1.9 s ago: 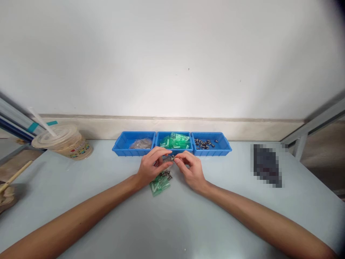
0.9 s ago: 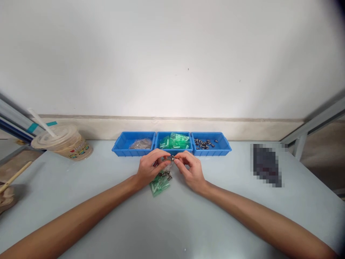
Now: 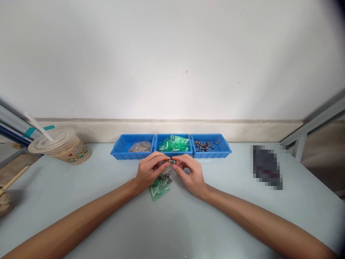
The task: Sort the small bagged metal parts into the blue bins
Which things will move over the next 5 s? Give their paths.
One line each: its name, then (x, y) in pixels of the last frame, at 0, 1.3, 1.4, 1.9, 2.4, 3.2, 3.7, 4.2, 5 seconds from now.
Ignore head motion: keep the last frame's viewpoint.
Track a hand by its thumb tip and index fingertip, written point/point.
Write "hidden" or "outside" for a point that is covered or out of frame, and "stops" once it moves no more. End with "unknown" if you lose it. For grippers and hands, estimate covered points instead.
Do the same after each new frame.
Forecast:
left hand: (168, 163)/(170, 160) (173, 172)/(173, 167) (172, 170)/(172, 166) (169, 165)/(170, 164) (169, 165)/(171, 161) (164, 162)/(167, 155) (168, 163)/(171, 161) (166, 162)/(167, 164) (159, 156)/(162, 160)
right hand: (175, 165)/(172, 160) (176, 163)/(179, 176) (177, 161)/(178, 174) (174, 166)/(172, 165) (175, 162)/(173, 169) (173, 167)/(170, 164) (175, 163)/(174, 163) (176, 160)/(174, 159) (176, 166)/(172, 170)

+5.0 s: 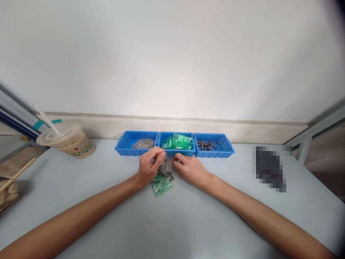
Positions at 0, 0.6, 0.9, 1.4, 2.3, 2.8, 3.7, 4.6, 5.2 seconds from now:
small clear zip bag: hidden (174, 155) (174, 155) (175, 155) (175, 155) (175, 159) (152, 131) (147, 142) (147, 142)
left hand: (163, 153)/(166, 157) (172, 159)/(172, 162) (172, 160)/(172, 162) (174, 160)/(173, 163) (173, 162)/(173, 165) (172, 160)/(174, 160) (149, 130)/(148, 124) (169, 156)/(171, 155) (172, 161)/(173, 159)
right hand: (179, 164)/(174, 168) (177, 160)/(176, 162) (176, 161)/(176, 164) (178, 160)/(178, 164) (180, 160)/(181, 166) (178, 161)/(175, 163) (182, 158)/(178, 158) (177, 162)/(174, 164) (180, 159)/(178, 161)

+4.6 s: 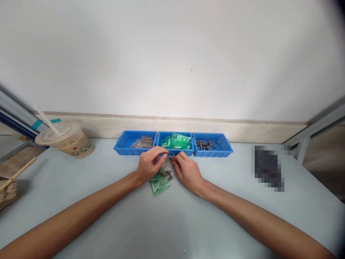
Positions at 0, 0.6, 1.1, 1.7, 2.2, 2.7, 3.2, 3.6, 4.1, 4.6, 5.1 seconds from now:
small clear zip bag: hidden (172, 157) (172, 158) (171, 160) (170, 162) (170, 159) (172, 161) (171, 156) (157, 133) (145, 140) (145, 140)
left hand: (167, 156)/(169, 154) (170, 160)/(171, 158) (170, 161)/(170, 163) (168, 163)/(170, 164) (168, 162)/(171, 163) (167, 162)/(167, 162) (168, 162)/(167, 165) (169, 159)/(167, 162) (155, 135)/(153, 135) (158, 144)/(159, 144) (166, 154)/(166, 155)
right hand: (175, 162)/(172, 164) (178, 158)/(176, 160) (177, 161)/(176, 164) (175, 164)/(173, 166) (175, 164)/(172, 166) (176, 164)/(175, 166) (176, 164)/(176, 167) (176, 161)/(176, 164) (179, 159)/(173, 156) (178, 162)/(172, 155) (176, 163)/(172, 158)

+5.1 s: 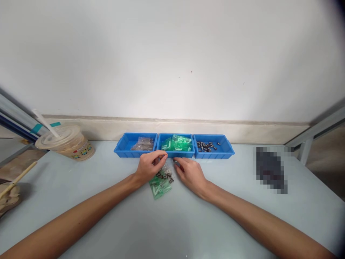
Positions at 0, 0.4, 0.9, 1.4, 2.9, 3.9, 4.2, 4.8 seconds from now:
left hand: (166, 156)/(167, 157) (167, 157)/(168, 158) (167, 157)/(169, 156) (170, 164)/(173, 160) (168, 161)/(171, 163) (170, 165)/(172, 160) (169, 164)/(171, 161) (167, 162)/(171, 160)
right hand: (177, 164)/(173, 160) (176, 165)/(174, 163) (176, 163)/(171, 162) (176, 163)/(174, 162) (179, 164)/(175, 162) (175, 165)/(175, 163) stops

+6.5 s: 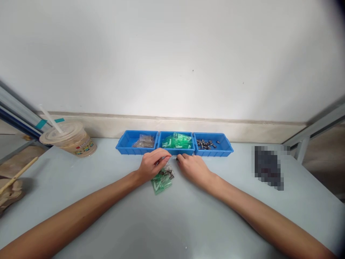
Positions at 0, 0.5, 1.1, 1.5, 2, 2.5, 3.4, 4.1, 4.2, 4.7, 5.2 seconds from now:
small dark metal parts: (177, 158) (173, 161) (175, 161) (173, 161) (173, 159) (174, 159) (176, 165) (175, 161) (176, 162) (175, 159) (175, 165)
left hand: (169, 157)/(171, 158) (167, 156)/(171, 157) (171, 161)/(172, 156) (172, 162)/(173, 160) (171, 161)/(172, 160) (172, 162)/(173, 158) (175, 170)/(175, 164) (171, 161)/(172, 161) (173, 165)/(173, 159) (171, 161)/(171, 161) (174, 168)/(174, 160)
right hand: (181, 162)/(180, 163) (174, 163)/(172, 163) (177, 157)/(178, 168) (179, 156)/(183, 169) (177, 160)/(173, 159) (179, 159)/(175, 162) (178, 160)/(180, 173) (179, 160)/(175, 165) (180, 159)/(176, 168) (176, 163)/(174, 159) (178, 161)/(179, 172)

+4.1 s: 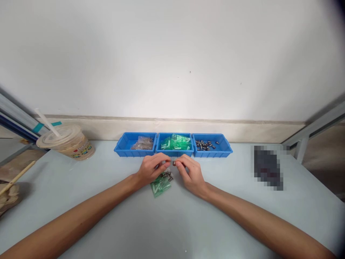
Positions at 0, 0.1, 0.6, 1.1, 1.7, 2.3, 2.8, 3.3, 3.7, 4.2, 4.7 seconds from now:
green plastic bags: (160, 186) (160, 186) (160, 186) (160, 186) (160, 186) (160, 186) (166, 181) (170, 174) stops
clear bag of metal parts: (167, 175) (167, 175) (167, 175) (167, 175) (167, 175) (167, 175) (166, 168) (169, 163) stops
left hand: (169, 164)/(170, 163) (172, 167)/(172, 161) (170, 163)/(170, 163) (173, 170)/(173, 162) (168, 162)/(170, 163) (166, 153)/(167, 158) (161, 181)/(160, 173) (169, 170)/(163, 164) (167, 153)/(167, 158) (167, 156)/(169, 156) (168, 157)/(170, 158)
right hand: (178, 162)/(173, 167) (179, 161)/(175, 170) (175, 165)/(173, 161) (176, 163)/(178, 174) (175, 165)/(172, 164) (190, 140)/(191, 139) (173, 173)/(171, 172) (177, 164)/(177, 165) (176, 161)/(174, 160) stops

